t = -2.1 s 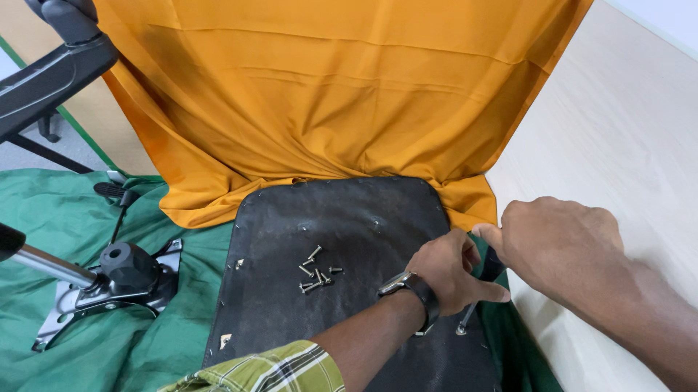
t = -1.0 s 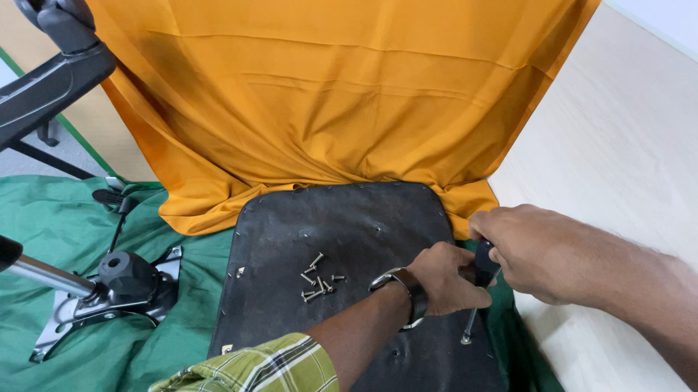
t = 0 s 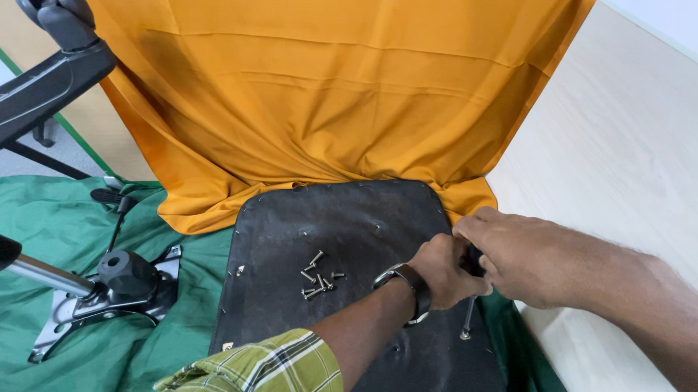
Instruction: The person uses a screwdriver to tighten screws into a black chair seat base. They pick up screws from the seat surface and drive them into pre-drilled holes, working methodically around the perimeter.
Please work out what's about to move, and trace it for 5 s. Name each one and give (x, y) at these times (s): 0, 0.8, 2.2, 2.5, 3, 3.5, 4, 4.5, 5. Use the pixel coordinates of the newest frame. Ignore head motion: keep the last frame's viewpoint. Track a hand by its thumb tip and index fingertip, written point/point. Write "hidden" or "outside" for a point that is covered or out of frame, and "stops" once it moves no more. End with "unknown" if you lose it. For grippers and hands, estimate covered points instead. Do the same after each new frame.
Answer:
black-handled screwdriver: (474, 277) (481, 275) (477, 272) (471, 271) (470, 274) (476, 273) (484, 278) (489, 277) (478, 277)
left hand: (490, 290)/(475, 267) (499, 299)/(468, 277) (498, 297)/(463, 280) (479, 291)/(467, 275) (485, 300)/(461, 290) (499, 298)/(475, 263) (500, 304)/(472, 280) (504, 304)/(470, 289) (492, 301)/(470, 286)
right hand: (499, 272)/(484, 254) (467, 239)/(502, 250) (455, 237)/(509, 252) (470, 237)/(498, 236) (463, 245)/(494, 252) (459, 240)/(504, 247) (509, 261)/(496, 242) (475, 238)/(518, 265) (469, 253)/(505, 259)

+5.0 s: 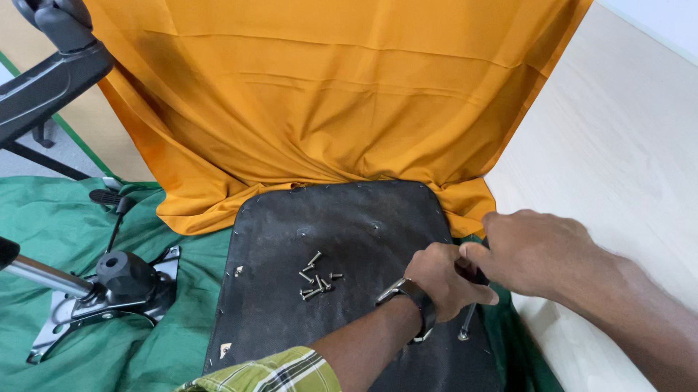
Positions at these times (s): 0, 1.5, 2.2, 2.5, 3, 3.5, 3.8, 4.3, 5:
left hand: (492, 303)/(470, 287) (479, 298)/(473, 286) (496, 305)/(470, 276) (480, 293)/(470, 274) (496, 305)/(476, 277) (501, 313)/(475, 281) (488, 303)/(478, 281) (470, 291)/(465, 283) (472, 288)/(455, 277)
right hand: (470, 254)/(506, 261) (501, 257)/(492, 241) (469, 247)/(519, 269) (495, 261)/(479, 238) (498, 263)/(539, 280) (482, 249)/(521, 289) (472, 251)/(499, 261) (479, 253)/(494, 254) (476, 252)/(498, 239)

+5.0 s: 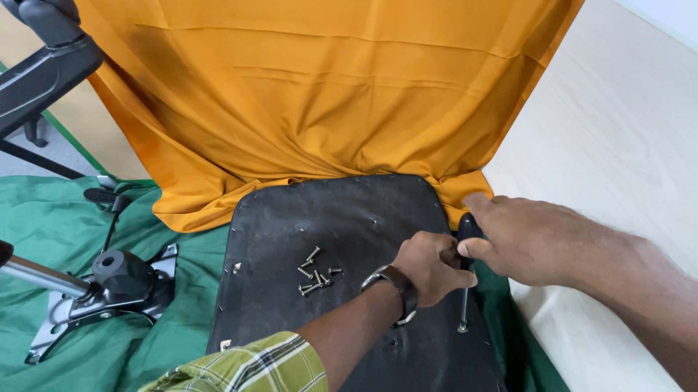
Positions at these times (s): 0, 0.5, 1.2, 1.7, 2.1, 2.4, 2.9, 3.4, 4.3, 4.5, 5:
black-handled screwdriver: (466, 267) (462, 272) (452, 257) (460, 275) (468, 286) (469, 290) (467, 284) (467, 275) (455, 273) (449, 265) (432, 272)
black chair seat base: (351, 298) (351, 298) (351, 298) (351, 298) (351, 298) (351, 294) (351, 294) (350, 293) (334, 284) (331, 283) (327, 284)
silver screw: (462, 329) (464, 330) (442, 319) stops
silver screw: (313, 253) (313, 253) (313, 253) (313, 253) (313, 253) (313, 253) (313, 253) (313, 253) (313, 253) (313, 253) (301, 241)
left hand: (470, 284)/(453, 273) (460, 285)/(479, 274) (387, 293)/(384, 270) (353, 267)/(346, 245) (292, 238)/(296, 233) (288, 252)/(282, 239) (280, 248)/(222, 247) (274, 247)/(219, 265) (271, 236)/(216, 246) (270, 232)/(243, 211) (308, 246)/(304, 238)
right hand: (474, 247)/(496, 234) (450, 250)/(475, 254) (425, 244)/(441, 264) (426, 261)/(456, 266) (422, 279)/(465, 264) (420, 279)/(460, 279) (421, 273)/(451, 274) (426, 268)/(448, 266) (418, 263)/(436, 268) (417, 261)/(435, 265) (402, 264)/(423, 235)

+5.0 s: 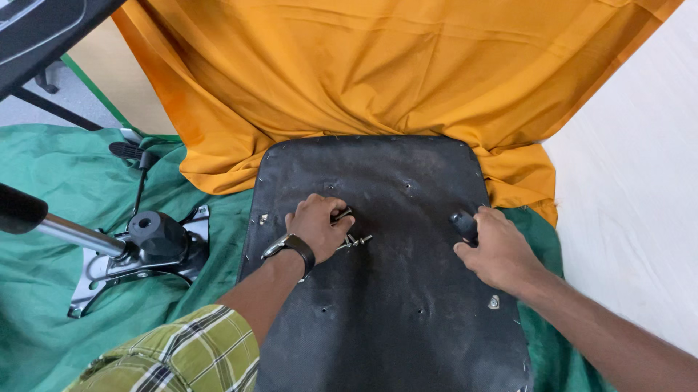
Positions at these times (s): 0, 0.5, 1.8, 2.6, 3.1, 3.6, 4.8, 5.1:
black-handled screwdriver: (489, 254) (466, 252) (536, 287) (541, 287) (544, 289) (550, 290) (556, 270) (554, 267)
black chair seat base: (372, 260) (372, 260) (373, 261) (383, 261) (383, 263) (386, 267) (402, 273) (402, 273)
silver screw: (344, 213) (351, 222) (431, 249) (453, 255) (470, 265) (483, 280) (557, 365) (560, 376)
left hand: (352, 219)/(346, 210) (352, 227)/(354, 223) (422, 252)/(423, 250) (445, 256)/(445, 252) (461, 265)/(459, 262) (475, 280)/(471, 273) (542, 368)/(545, 361) (551, 381)/(553, 373)
right hand: (455, 244)/(479, 212) (431, 250)/(443, 214) (483, 263)/(509, 276) (496, 270)/(515, 279) (497, 267)/(507, 279) (507, 267)/(514, 277) (534, 258)/(542, 257) (534, 257)/(541, 255)

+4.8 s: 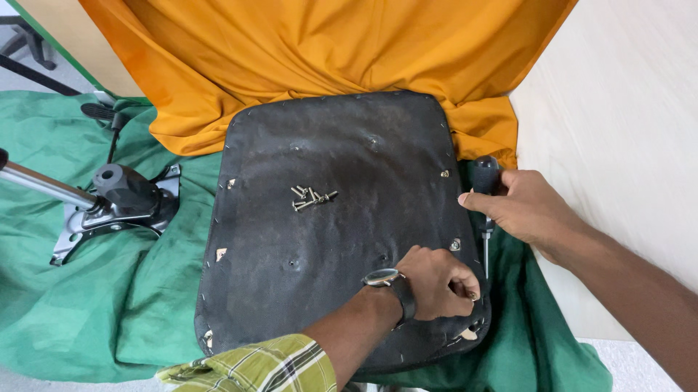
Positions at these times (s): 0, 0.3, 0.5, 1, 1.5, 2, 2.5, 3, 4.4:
black-handled screwdriver: (486, 213) (484, 210) (485, 211) (489, 216) (492, 220) (489, 220) (487, 236) (481, 239) (460, 248)
silver screw: (471, 296) (474, 307) (475, 307) (473, 318) (478, 320) (476, 324) (476, 324) (478, 319) (465, 316)
left hand: (466, 304)/(472, 299) (473, 315)/(479, 310) (472, 315)/(471, 308) (471, 328)/(468, 321) (475, 330)/(463, 313) (478, 340)/(471, 317) (480, 348)/(458, 320) (474, 334)/(458, 320) (462, 329)/(448, 315)
right hand: (464, 202)/(477, 202) (463, 200)/(475, 200) (464, 200)/(474, 201) (468, 205)/(478, 202) (470, 208)/(482, 205) (463, 199)/(475, 207) (458, 216)/(473, 221) (453, 218)/(467, 223) (436, 246)/(447, 230)

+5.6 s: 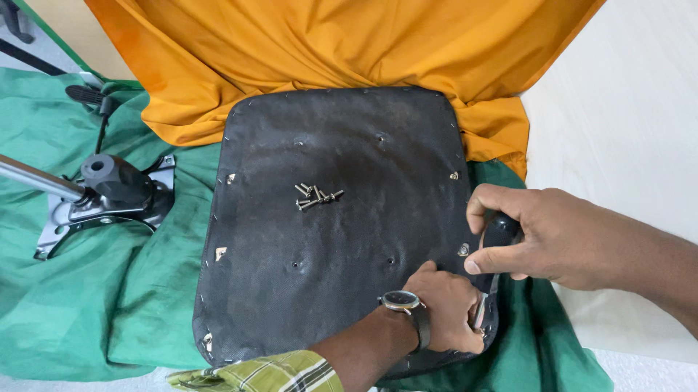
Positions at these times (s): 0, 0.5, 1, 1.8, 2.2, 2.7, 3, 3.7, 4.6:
black-handled screwdriver: (491, 270) (506, 268) (512, 276) (514, 282) (510, 277) (504, 280) (499, 281) (506, 279) (507, 276)
silver screw: (480, 332) (491, 334) (499, 335) (498, 335) (495, 335) (492, 333) (491, 333) (488, 336) (486, 334)
left hand: (473, 348)/(462, 329) (478, 342)/(474, 327) (489, 344)/(481, 326) (487, 340)/(477, 327) (485, 341)/(476, 330) (487, 341)/(471, 326) (487, 339)/(472, 325) (484, 347)/(471, 329) (482, 336)/(485, 322)
right hand: (466, 268)/(486, 243) (479, 262)/(498, 231) (487, 276)/(506, 247) (484, 276)/(508, 254) (475, 242)/(504, 245) (481, 252)/(496, 246) (489, 271)/(502, 252) (471, 271)/(540, 265) (518, 251)/(507, 215)

